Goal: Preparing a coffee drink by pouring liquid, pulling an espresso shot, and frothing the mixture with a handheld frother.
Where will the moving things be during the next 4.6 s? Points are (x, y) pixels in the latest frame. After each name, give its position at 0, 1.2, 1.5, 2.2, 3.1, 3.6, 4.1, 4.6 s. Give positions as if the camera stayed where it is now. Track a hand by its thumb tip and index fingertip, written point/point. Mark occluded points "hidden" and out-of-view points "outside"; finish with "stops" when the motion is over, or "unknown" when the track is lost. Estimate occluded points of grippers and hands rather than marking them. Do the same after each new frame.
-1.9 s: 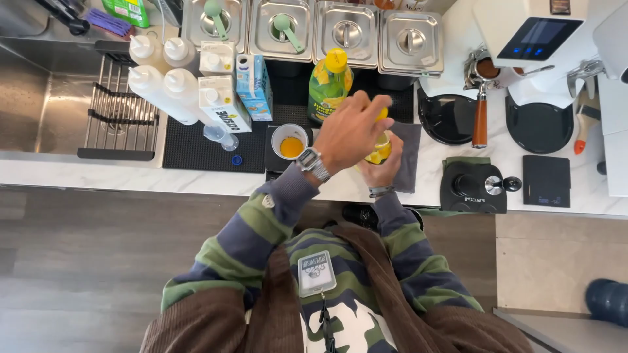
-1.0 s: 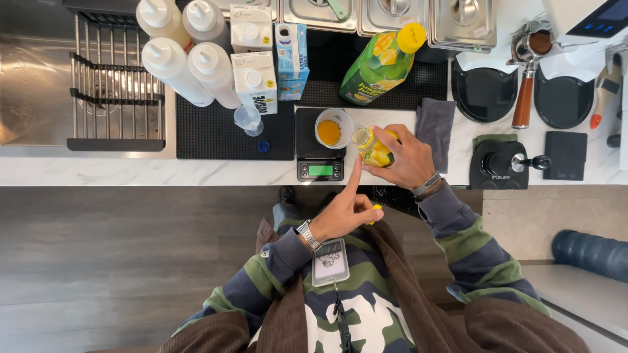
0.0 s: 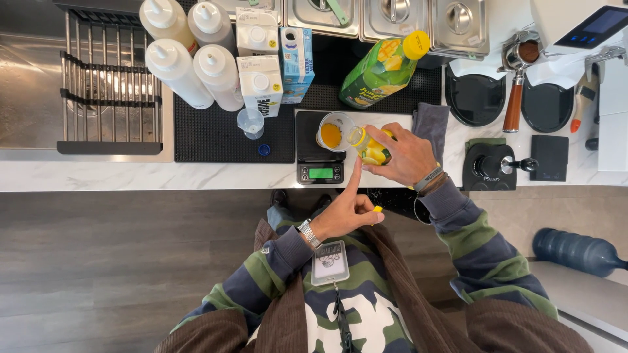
yellow lemon juice bottle: (374, 147) (381, 141) (377, 143) (374, 142) (421, 146) (449, 141) (460, 79) (411, 79)
yellow bottle cap: (377, 210) (384, 210) (384, 211) (379, 209) (424, 119) (492, 122) (470, 56) (444, 56)
left hand: (382, 219)/(359, 160) (393, 224)/(361, 155) (392, 226)/(361, 157) (390, 223)/(358, 156) (448, 130)/(418, 107) (527, 126)/(513, 111) (494, 83)/(539, 9) (377, 196)/(369, 174)
right hand: (365, 166)/(364, 128) (368, 159)/(373, 116) (368, 162)/(370, 120) (365, 161)/(367, 119) (390, 147)/(432, 114) (419, 147)/(466, 116) (436, 88)/(474, 56) (400, 85)/(458, 56)

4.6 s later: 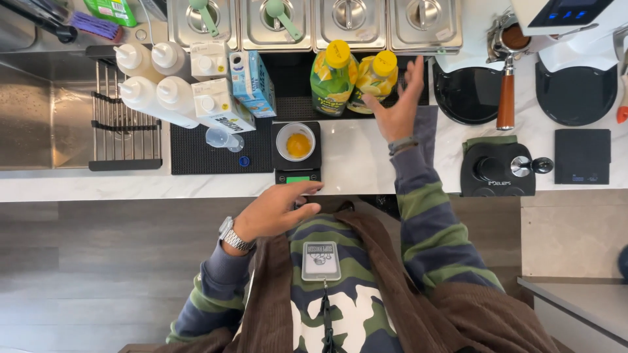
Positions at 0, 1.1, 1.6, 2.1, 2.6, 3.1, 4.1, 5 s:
clear plastic cup: (295, 142) (297, 144) (333, 146) (350, 142) (355, 139) stops
wooden-handled portafilter: (509, 64) (509, 64) (509, 64) (509, 64) (509, 64) (509, 64) (490, 65) (575, 100)
left hand: (318, 207)/(322, 185) (318, 157)/(288, 127) (349, 160)/(326, 129) (366, 153)/(337, 126) (371, 169)/(328, 147) (408, 173)/(421, 162) (496, 69)/(470, 83) (567, 118)/(543, 115)
right hand: (366, 95)/(420, 59) (338, 199)/(344, 199) unknown

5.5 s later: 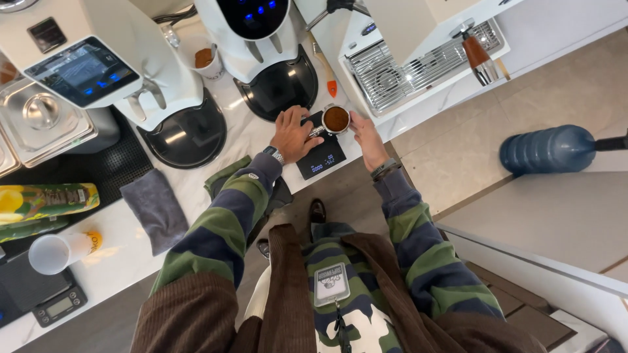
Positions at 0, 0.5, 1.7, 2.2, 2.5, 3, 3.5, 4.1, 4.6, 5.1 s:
wooden-handled portafilter: (324, 126) (318, 130) (321, 130) (318, 126) (251, 124) (159, 117) (161, 112) (156, 117) (295, 116) (322, 132)
left hand: (323, 141)/(309, 133) (298, 115)/(286, 108) (322, 140)/(310, 123) (317, 138)/(302, 131) (262, 139)/(243, 139) (181, 124)/(175, 139) (177, 116)/(173, 132) (175, 125)/(170, 141) (298, 131)/(282, 125) (326, 150)/(306, 135)
right hand: (365, 120)/(352, 110) (379, 162)/(370, 143) (378, 187)/(370, 180) (374, 182)/(366, 177) (308, 129)/(309, 136) (175, 134)/(155, 128) (188, 169)/(182, 164) (279, 221)/(289, 233) (346, 127)/(337, 112) (353, 149)/(349, 123)

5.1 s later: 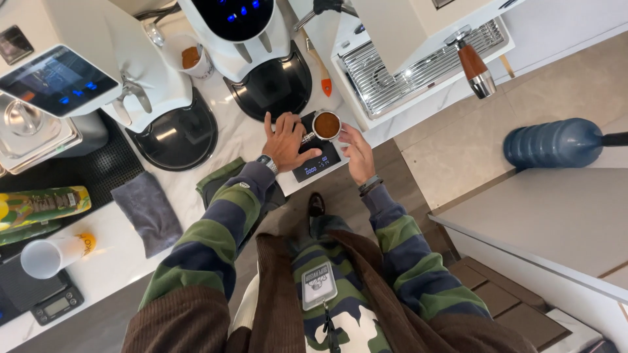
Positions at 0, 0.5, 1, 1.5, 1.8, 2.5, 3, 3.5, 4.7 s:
wooden-handled portafilter: (316, 132) (312, 134) (315, 121) (270, 223) (248, 275) (257, 242) (249, 227) (248, 231) (247, 233)
round black coffee distributor: (216, 209) (216, 209) (216, 209) (216, 209) (216, 209) (216, 209) (225, 194) (239, 220) (217, 196)
left hand: (321, 150)/(300, 134) (294, 134)/(285, 122) (315, 139)/(297, 134) (269, 250)/(255, 245) (252, 296)/(243, 291) (263, 256)/(260, 258) (257, 235)/(257, 243) (255, 234)/(254, 243) (258, 257)/(252, 241)
right hand: (348, 150)/(345, 122) (349, 184)/(343, 181) (342, 186)/(340, 179) (261, 165)/(212, 190) (184, 253)/(167, 284) (177, 199)/(182, 219) (241, 196)/(217, 198) (255, 217)/(230, 226) (244, 182)/(209, 169)

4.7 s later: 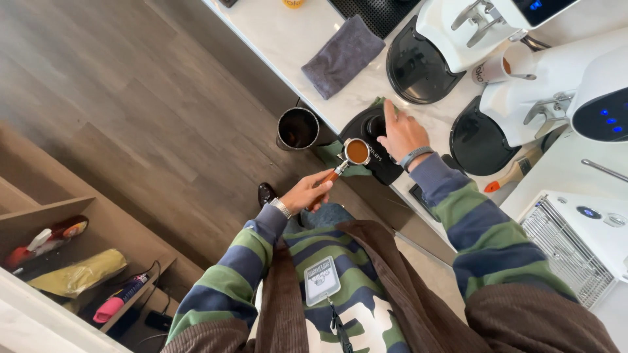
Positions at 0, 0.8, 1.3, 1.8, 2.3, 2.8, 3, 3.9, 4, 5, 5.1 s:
wooden-handled portafilter: (346, 163) (346, 163) (348, 165) (348, 160) (343, 161) (339, 159) (345, 174) (507, 296) (508, 292) (530, 296) (529, 295)
steel tamper with black handle: hidden (364, 153) (365, 155) (366, 154) (359, 153) (389, 146) (390, 145) (411, 162) stops
left hand: (331, 182)/(335, 169) (335, 180)/(337, 173) (334, 180)/(336, 173) (337, 174)/(338, 167) (335, 174)/(335, 168) (327, 174)/(321, 175) (330, 188)/(320, 190) (494, 306)/(475, 306) (496, 306)/(478, 301) (511, 316)/(502, 304) (512, 315)/(502, 302)
right hand: (381, 142)/(388, 107) (363, 164)/(370, 149) (362, 166)/(369, 154) (359, 162)/(369, 155) (358, 159)/(362, 145) (391, 146)/(394, 140) (380, 145)/(395, 129) outside outside outside outside

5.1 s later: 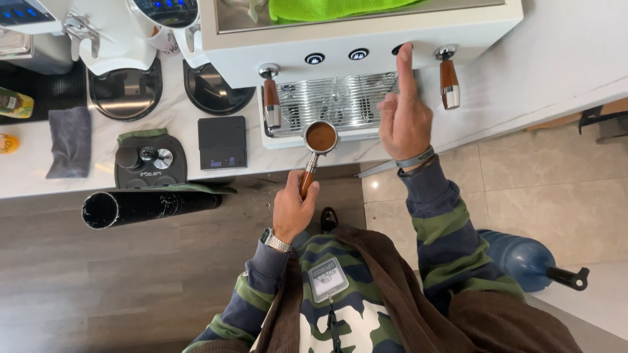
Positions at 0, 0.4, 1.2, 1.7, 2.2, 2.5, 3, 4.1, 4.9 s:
wooden-handled portafilter: (315, 154) (320, 143) (302, 108) (302, 106) (303, 104) (310, 108) (343, 113) (371, 110) (371, 110)
square black coffee scale: (223, 142) (223, 142) (223, 142) (223, 142) (223, 142) (223, 142) (223, 142) (231, 143) (335, 112)
left hand: (314, 183)/(307, 180) (298, 173)/(307, 162) (236, 158)/(237, 158) (269, 163)/(265, 154) (310, 125)/(303, 113) (307, 130)/(299, 116) (305, 129)/(301, 110) (219, 141)/(210, 137) (322, 101)/(313, 101)
right hand: (388, 93)/(405, 58) (353, 153)/(355, 144) (285, 121)/(285, 117) (299, 95)/(300, 92) (295, 95)/(296, 90) (304, 103)/(300, 99) (359, 112)/(335, 138) (280, 186)/(280, 187) (384, 134)/(387, 121)

